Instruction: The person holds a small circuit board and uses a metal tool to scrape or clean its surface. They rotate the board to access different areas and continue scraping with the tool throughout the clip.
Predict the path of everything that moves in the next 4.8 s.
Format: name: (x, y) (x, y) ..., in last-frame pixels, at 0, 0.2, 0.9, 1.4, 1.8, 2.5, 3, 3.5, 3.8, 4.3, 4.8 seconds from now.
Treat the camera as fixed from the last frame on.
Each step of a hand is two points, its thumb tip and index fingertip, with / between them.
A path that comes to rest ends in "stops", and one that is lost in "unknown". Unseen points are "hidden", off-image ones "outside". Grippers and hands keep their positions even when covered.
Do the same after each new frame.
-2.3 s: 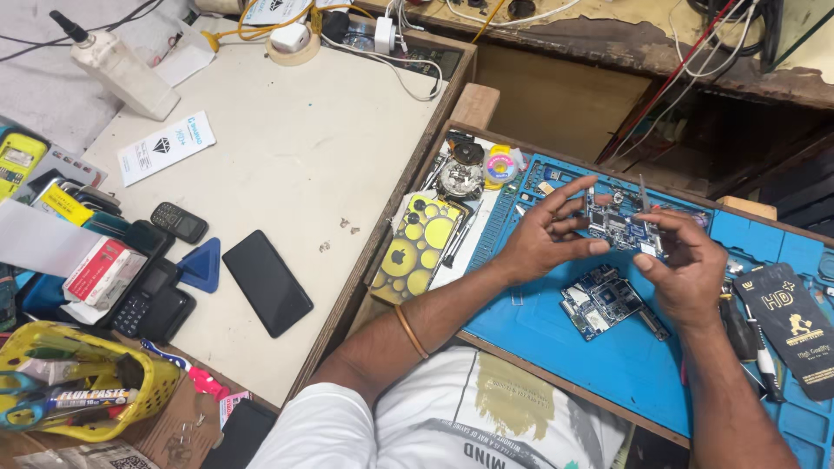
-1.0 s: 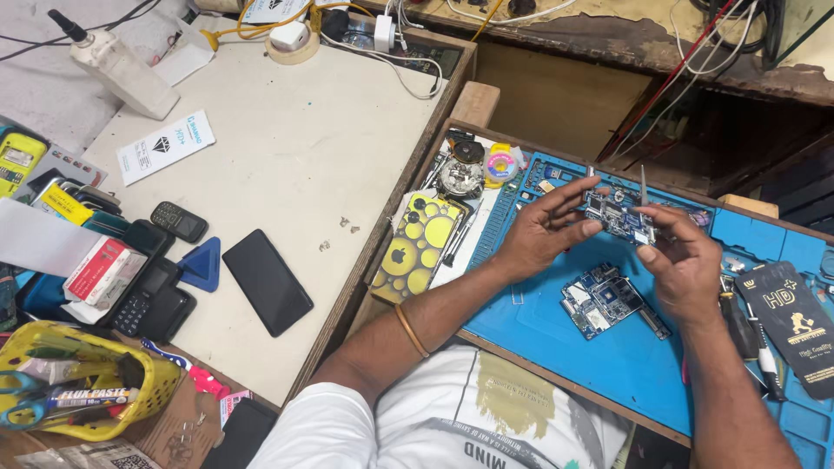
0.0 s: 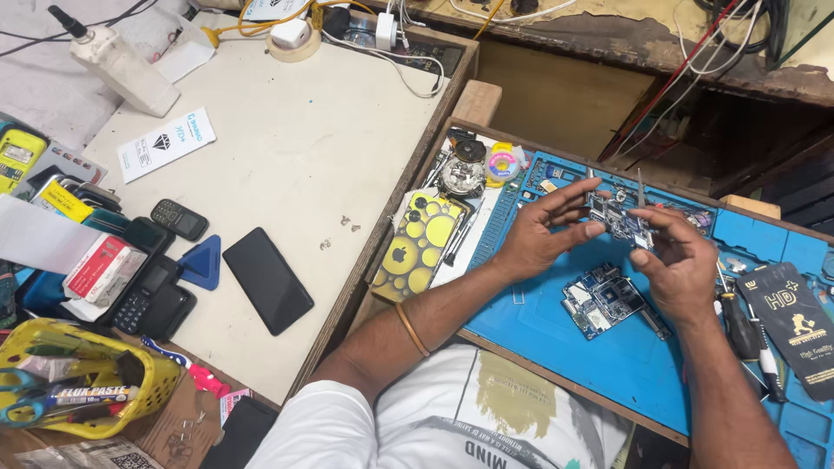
right hand: (634, 256)/(636, 214) (637, 252)/(638, 214) (652, 245)/(645, 214) (641, 247)/(644, 214) (639, 248)/(644, 212) (631, 249)/(644, 211) (641, 252)/(643, 211) stops

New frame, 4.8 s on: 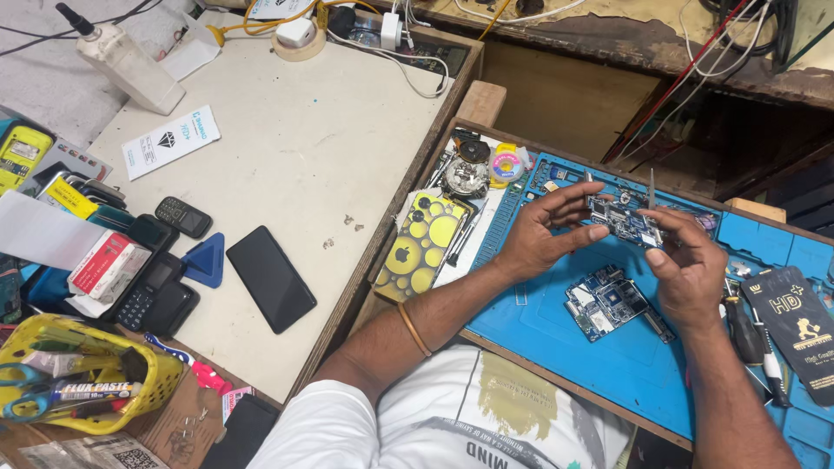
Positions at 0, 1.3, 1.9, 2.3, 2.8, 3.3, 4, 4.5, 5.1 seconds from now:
thin metal tweezers: (652, 198) hidden (652, 200) (654, 198) (641, 203) (635, 203) (633, 201) hidden hidden
right hand: (650, 251)/(648, 214) (632, 254)/(637, 220) (626, 259)/(645, 215) (627, 255)/(645, 214) (631, 264)/(637, 219) (629, 262)/(632, 221) (635, 253)/(635, 220) (624, 259)/(629, 220) (621, 258)/(626, 223)

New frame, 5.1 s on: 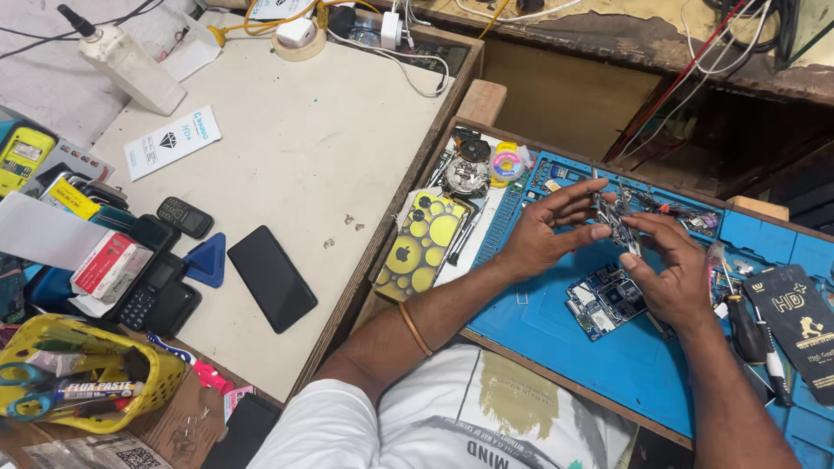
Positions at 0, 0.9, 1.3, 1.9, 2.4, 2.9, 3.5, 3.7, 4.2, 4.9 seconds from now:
left hand: (600, 234)/(604, 180) (600, 234)/(604, 180) (600, 232)/(606, 180) (596, 225)/(600, 176) (596, 226)/(601, 178) (599, 232)/(602, 180) (599, 231)/(603, 181) (597, 227)/(600, 178) (598, 231)/(600, 180) (610, 248)/(603, 182)

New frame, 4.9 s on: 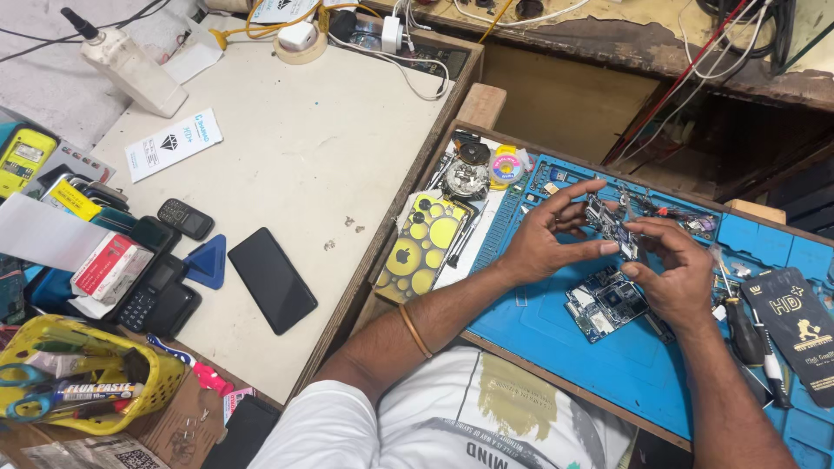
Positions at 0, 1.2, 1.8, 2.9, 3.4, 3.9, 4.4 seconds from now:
left hand: (609, 251)/(601, 186) (595, 232)/(600, 188) (594, 232)/(600, 190) (596, 238)/(603, 194) (598, 237)/(603, 195) (594, 230)/(597, 191) (598, 237)/(601, 198)

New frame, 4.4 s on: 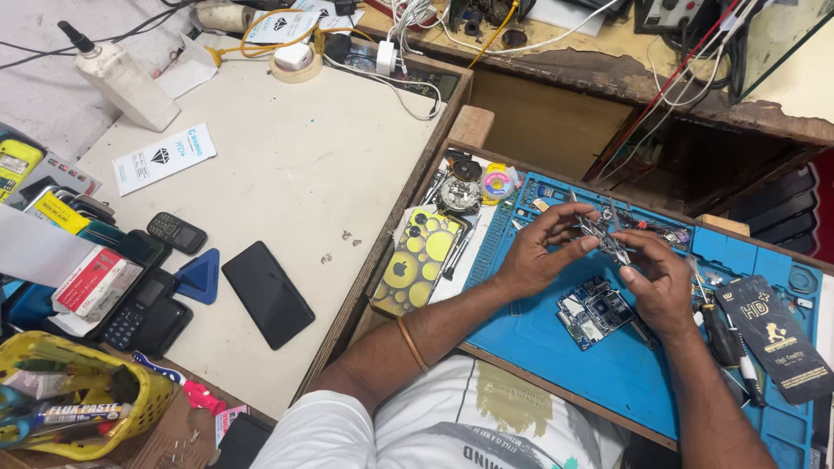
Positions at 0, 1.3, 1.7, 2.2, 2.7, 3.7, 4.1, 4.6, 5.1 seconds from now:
small blue circuit board: (603, 238) (616, 235) (599, 242) (576, 260) (555, 256) (549, 252) (561, 250) (550, 251) (552, 258)
thin metal tweezers: hidden (652, 208) (637, 218) (626, 247) (615, 275) (625, 299) (622, 300) (618, 295) (618, 293)
left hand: (589, 246)/(591, 209) (586, 242)/(586, 198) (589, 246)/(599, 224) (543, 215)/(603, 232) (521, 218)/(580, 228) (513, 219)/(568, 226) (530, 215)/(580, 223) (519, 221)/(567, 227) (525, 227)/(571, 230)
right hand: (622, 270)/(616, 237) (607, 270)/(645, 234) (596, 278)/(635, 235) (583, 298)/(618, 242) (616, 284)/(613, 269) (593, 278)/(586, 269) stops

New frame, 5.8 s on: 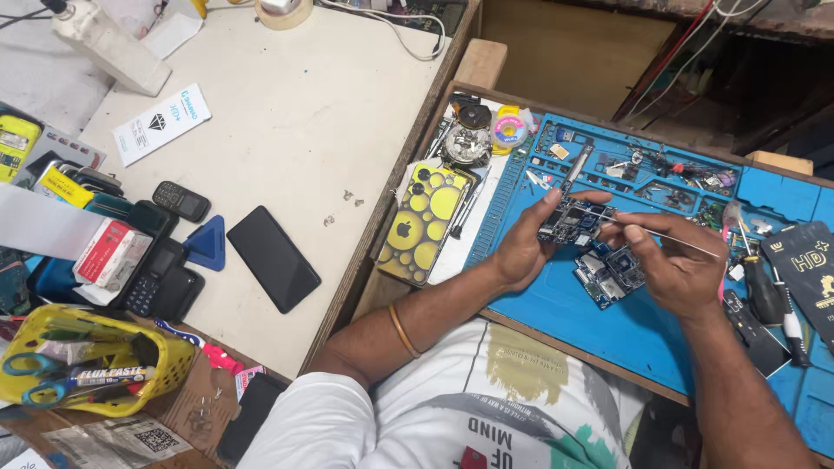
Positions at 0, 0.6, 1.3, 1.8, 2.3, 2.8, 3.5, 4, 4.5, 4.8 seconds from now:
small blue circuit board: (576, 221) (561, 213) (565, 209) (575, 212) (568, 209) (564, 206) (565, 212) (569, 214) (573, 221) (575, 228)
thin metal tweezers: (658, 234) (626, 263) (635, 260) (627, 246) (622, 263) (621, 263) (636, 254) (633, 239) (657, 234) (662, 231)
left hand: (553, 190)/(605, 198) (524, 179)/(581, 186) (537, 177)/(585, 178) (556, 190)/(589, 182) (549, 188)/(577, 176) (560, 195)/(574, 175) (528, 174)/(587, 181) (539, 178)/(594, 185) (551, 183)/(603, 197) (556, 189)/(607, 207)
right hand: (631, 229)/(621, 216) (599, 247)/(600, 234) (600, 242)/(602, 228) (605, 232)/(603, 219) (594, 245)/(592, 230) (593, 245)/(590, 231) (604, 242)/(602, 225) (614, 235)/(614, 217) (629, 232)/(625, 219) (634, 228)/(626, 218)

